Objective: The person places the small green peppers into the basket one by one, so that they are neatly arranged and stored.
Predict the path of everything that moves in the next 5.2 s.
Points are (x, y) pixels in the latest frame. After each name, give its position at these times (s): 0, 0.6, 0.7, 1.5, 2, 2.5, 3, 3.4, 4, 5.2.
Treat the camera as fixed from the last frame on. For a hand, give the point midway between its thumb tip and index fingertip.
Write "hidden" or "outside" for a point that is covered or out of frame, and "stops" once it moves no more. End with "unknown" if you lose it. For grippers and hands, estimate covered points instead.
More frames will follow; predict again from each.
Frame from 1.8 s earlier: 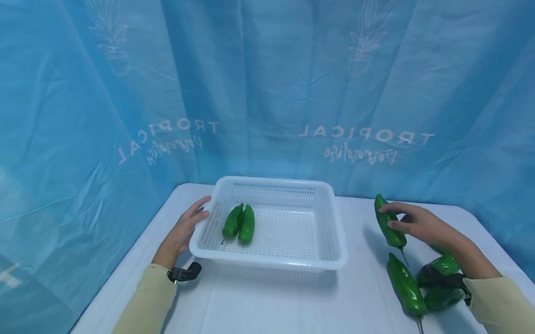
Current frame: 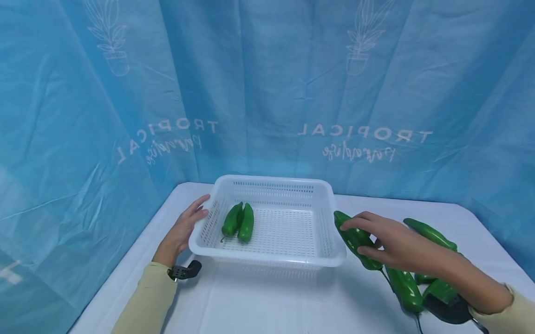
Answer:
green pepper: (358, 241) (319, 250) (316, 248) (300, 218) (289, 217) (280, 218) (274, 216) (276, 221) (276, 226) (269, 227)
right hand: (352, 242) (311, 251) (309, 249) (292, 220) (280, 217) (272, 217) (267, 214) (269, 218) (270, 223) (263, 221)

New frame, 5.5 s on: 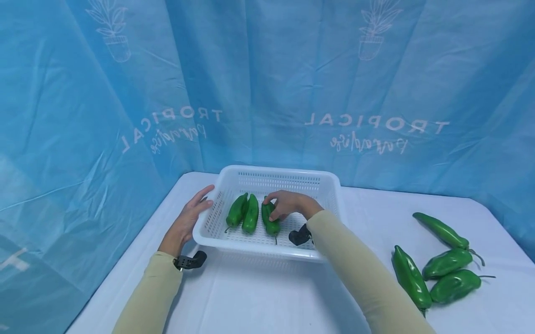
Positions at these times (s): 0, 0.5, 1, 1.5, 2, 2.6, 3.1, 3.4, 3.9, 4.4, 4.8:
right hand: (267, 213) (264, 214) (265, 209) (300, 202) (366, 230) (428, 264) (411, 265) (409, 266) (405, 270) (399, 271) (396, 270)

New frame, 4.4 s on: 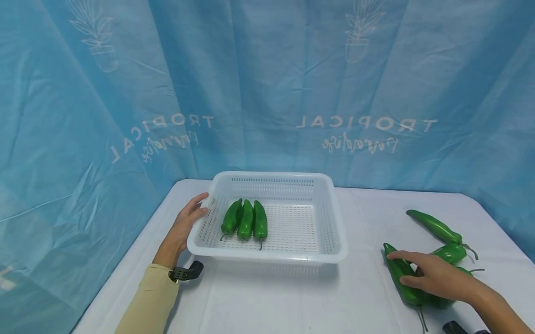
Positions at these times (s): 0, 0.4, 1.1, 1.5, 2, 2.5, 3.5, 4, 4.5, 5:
green pepper: (403, 276) (402, 274) (406, 271) (407, 271) (402, 244) (386, 228) (321, 218) (290, 214) (281, 211) (279, 218)
right hand: (394, 270) (392, 268) (397, 267) (397, 266) (393, 242) (377, 228) (312, 221) (282, 216) (272, 206) (272, 211)

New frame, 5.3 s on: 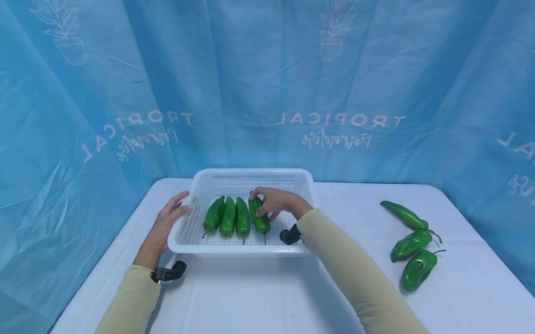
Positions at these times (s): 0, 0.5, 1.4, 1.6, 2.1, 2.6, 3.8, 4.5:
green pepper: (419, 270) (419, 270) (419, 270) (419, 270) (419, 270) (419, 270) (415, 268) (401, 264)
right hand: (254, 209) (255, 217) (252, 211) (253, 206) (298, 204) (376, 222) (423, 269) (405, 264)

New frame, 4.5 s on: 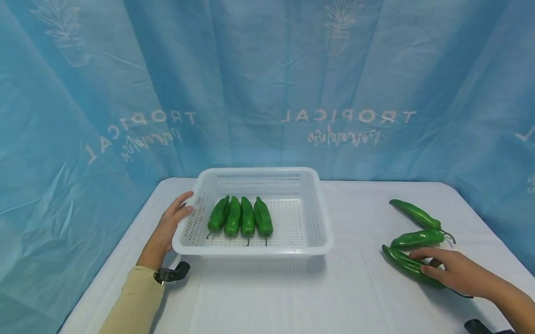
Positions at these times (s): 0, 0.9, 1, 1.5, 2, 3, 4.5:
green pepper: (415, 268) (414, 265) (414, 263) (410, 245) (397, 210) (309, 189) (279, 205)
right hand: (416, 265) (410, 267) (410, 266) (406, 251) (394, 215) (311, 196) (277, 210)

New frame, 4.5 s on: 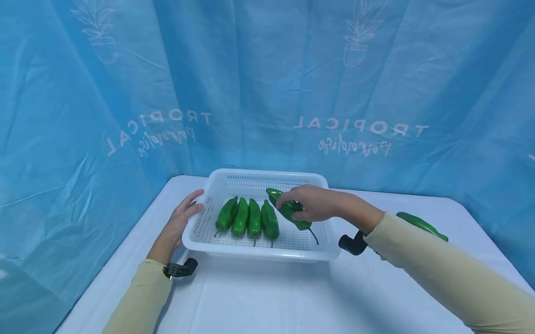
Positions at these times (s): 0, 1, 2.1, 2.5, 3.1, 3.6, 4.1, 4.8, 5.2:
green pepper: (289, 209) (287, 207) (285, 211) (286, 211) (286, 220) stops
right hand: (285, 213) (281, 208) (280, 208) (282, 208) (283, 216) (280, 217) (282, 216) (303, 194) (328, 199)

